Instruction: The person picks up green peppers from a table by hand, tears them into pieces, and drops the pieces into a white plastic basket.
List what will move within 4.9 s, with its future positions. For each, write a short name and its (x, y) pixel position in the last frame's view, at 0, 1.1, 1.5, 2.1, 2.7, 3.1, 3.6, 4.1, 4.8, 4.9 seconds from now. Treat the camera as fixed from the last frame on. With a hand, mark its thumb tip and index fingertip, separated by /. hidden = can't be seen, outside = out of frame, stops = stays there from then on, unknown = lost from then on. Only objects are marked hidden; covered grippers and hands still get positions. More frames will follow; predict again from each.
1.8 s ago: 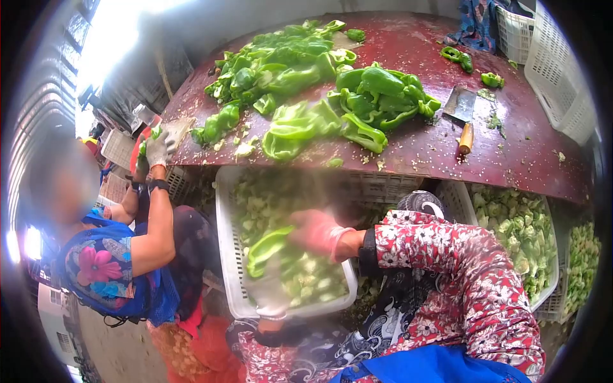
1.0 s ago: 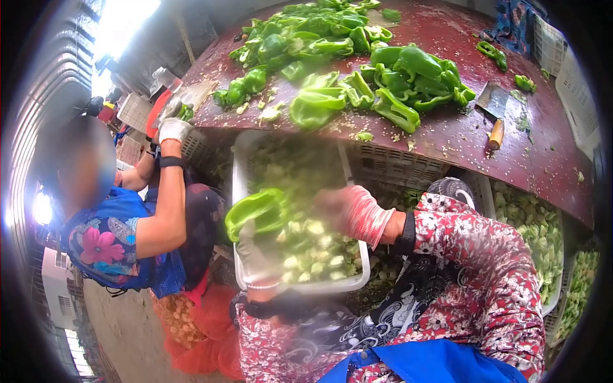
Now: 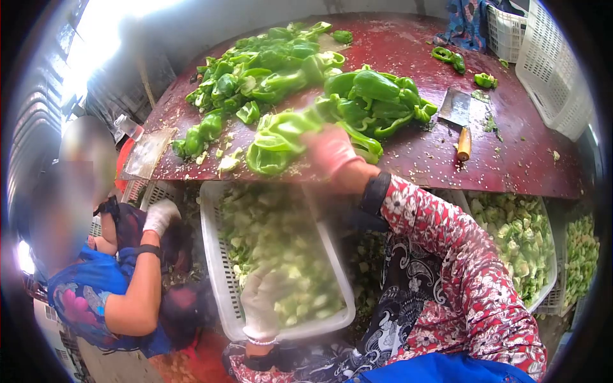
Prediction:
long green pepper half: (292, 129) (259, 136) stops
large green bell pepper: hidden (265, 92) (266, 89) (247, 95) (287, 256) (294, 249) (294, 255) (266, 270) (273, 277) (271, 276)
left hand: (265, 272)/(269, 264) (282, 266)/(282, 255) (280, 278)/(278, 265) (276, 264)/(288, 256) (273, 282)/(280, 274) (288, 268)/(300, 263) (282, 268)/(286, 251) (251, 265)/(256, 255) (271, 275)/(279, 265) (275, 276)/(280, 265)
right hand: (299, 150)/(300, 139) (269, 98)/(260, 87) (272, 93)/(269, 83) (254, 117)/(252, 91) (316, 299)/(286, 292) (322, 292)/(300, 285) (310, 260)/(291, 243) (344, 222)/(333, 205) (310, 307)/(296, 302) (299, 289)/(290, 280)

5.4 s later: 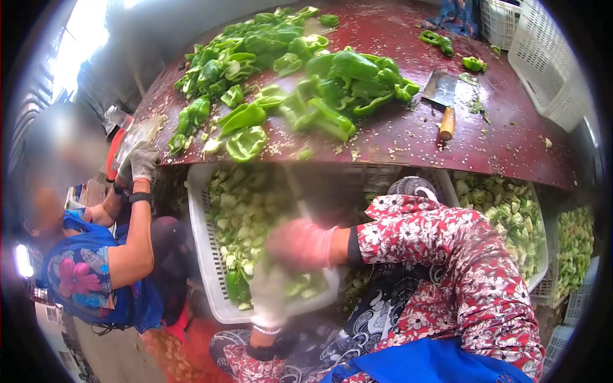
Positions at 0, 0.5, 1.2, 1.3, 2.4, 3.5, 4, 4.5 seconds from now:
large green bell pepper: (255, 251) (259, 248) (254, 263) (252, 265) (251, 216) (253, 238) (252, 248) (247, 252)
left hand: (280, 266)/(277, 253) (263, 265)/(259, 247) (250, 270)/(246, 255) (250, 271)/(245, 253) (252, 237)/(240, 221) (250, 268)/(232, 246) (257, 260)/(247, 248) (254, 261)/(247, 248)
right hand: (287, 260)/(282, 252) (278, 223)/(268, 219) (277, 238)/(267, 225) (271, 238)/(262, 226) (258, 229)/(259, 214) (265, 240)/(276, 227) (271, 253)/(277, 244) (274, 258)/(273, 237)

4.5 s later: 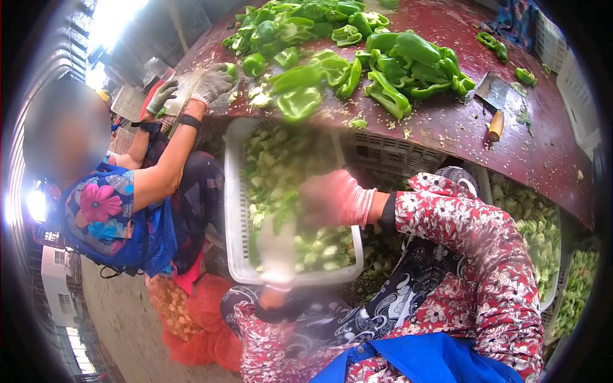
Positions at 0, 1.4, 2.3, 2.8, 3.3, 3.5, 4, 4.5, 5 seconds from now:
large green bell pepper: (285, 211) (290, 209) (285, 200) (281, 197) (266, 197) (310, 100) (333, 67) stops
left hand: (290, 221)/(284, 207) (287, 214)/(282, 200) (283, 203)/(279, 195) (283, 205)/(279, 198) (248, 194)/(261, 173) (262, 199)/(266, 185) (283, 203)/(291, 188) (215, 78)/(217, 69) (261, 214)/(263, 203)
right hand: (311, 221)/(313, 199) (304, 228)/(303, 224) (300, 215)/(294, 192) (299, 207)/(293, 183) (307, 173)/(296, 166) (329, 110)/(328, 98) (332, 140)/(321, 130) (331, 162)/(326, 152) (344, 180)/(344, 175)

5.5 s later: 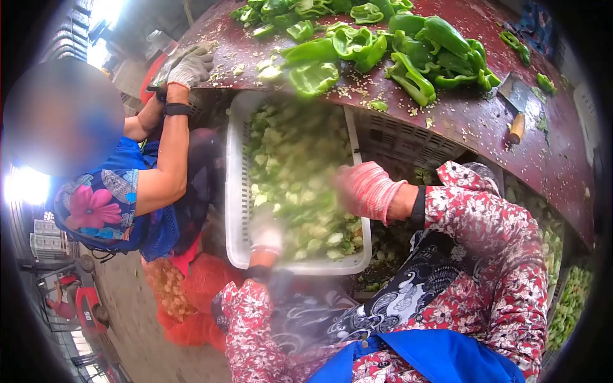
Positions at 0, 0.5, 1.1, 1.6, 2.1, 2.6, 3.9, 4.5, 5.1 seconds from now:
small green pepper piece: hidden (301, 195) (317, 184) (298, 170) (397, 39) (390, 55) stops
green pepper chunk: hidden hidden hidden hidden hidden hidden hidden (313, 124) (300, 173)
left hand: (288, 219)/(271, 207) (299, 202)/(283, 191) (279, 205)/(256, 187) (312, 203)/(307, 188) (260, 231)/(254, 220) (251, 219)/(244, 209) (313, 139)/(304, 137) (317, 128)/(315, 120) (283, 200)/(261, 186)
right hand: (343, 199)/(337, 186) (315, 211)/(312, 191) (318, 194)/(317, 183) (333, 175)/(321, 155) (385, 44)/(386, 50) (387, 84)/(391, 72) (387, 150)/(385, 140) (369, 175)/(362, 159) (311, 190)/(302, 170)

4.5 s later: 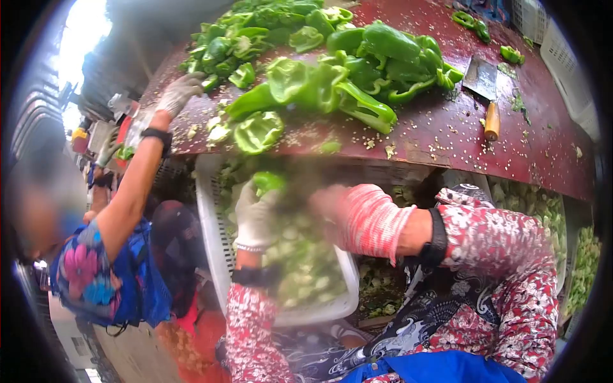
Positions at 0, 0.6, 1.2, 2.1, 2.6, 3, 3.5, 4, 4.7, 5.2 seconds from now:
green pepper chunk: (268, 182) (259, 244) (277, 251) (274, 238) (275, 225) (265, 244) (272, 211) (242, 212) (321, 55) (334, 62)
left hand: (272, 186)/(270, 176) (248, 275)/(226, 263) (280, 258)/(264, 262) (249, 275)/(242, 264) (306, 272)/(307, 267) (258, 263)/(263, 257) (272, 280)/(265, 270) (196, 273)/(219, 248) (252, 276)/(260, 253) (287, 252)/(286, 237)
right hand: (331, 230)/(322, 213) (274, 259)/(263, 237) (290, 279)/(289, 256) (293, 258)/(278, 239) (289, 241)/(279, 226) (284, 268)/(264, 236) (278, 228)/(271, 209) (282, 216)/(255, 177) (323, 69)/(333, 64) (353, 67)/(359, 45)

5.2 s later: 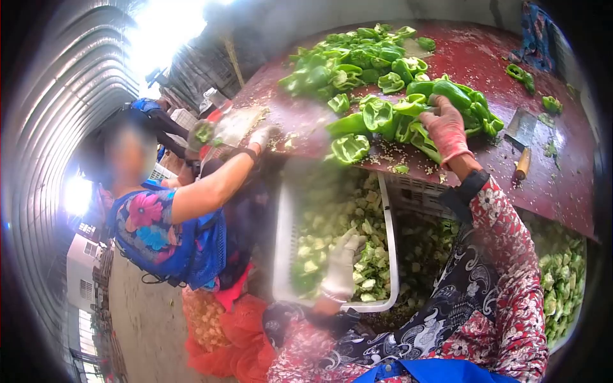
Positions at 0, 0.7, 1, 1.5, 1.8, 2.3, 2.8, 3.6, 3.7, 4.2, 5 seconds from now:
pile of green pepper halves: (458, 110) (439, 114) (433, 114) (411, 118) (408, 116) (398, 117) (385, 116) (337, 115) (335, 119) (341, 115) (315, 102)
hollow green pepper half: hidden hidden hidden hidden hidden hidden hidden (410, 114) (410, 114) (410, 114) (390, 111)
left hand: (355, 237)/(355, 231) (429, 173)/(385, 141) (431, 165)/(393, 130) (411, 166)/(364, 136) (403, 166)/(347, 136) (376, 158)/(330, 148) (368, 148)/(332, 138) (346, 136)/(305, 141) (345, 133)/(304, 140) (378, 140)/(339, 128) (361, 150)/(330, 143)
right hand: (424, 113)/(430, 96) (466, 102)/(471, 93) (458, 110)/(463, 98) (436, 117)/(451, 104) (434, 119)/(454, 102) (429, 120)/(450, 107) (411, 121)/(432, 104) (352, 131)/(365, 119) (388, 99)/(401, 98) (418, 86)/(437, 89) (403, 119)/(404, 114)

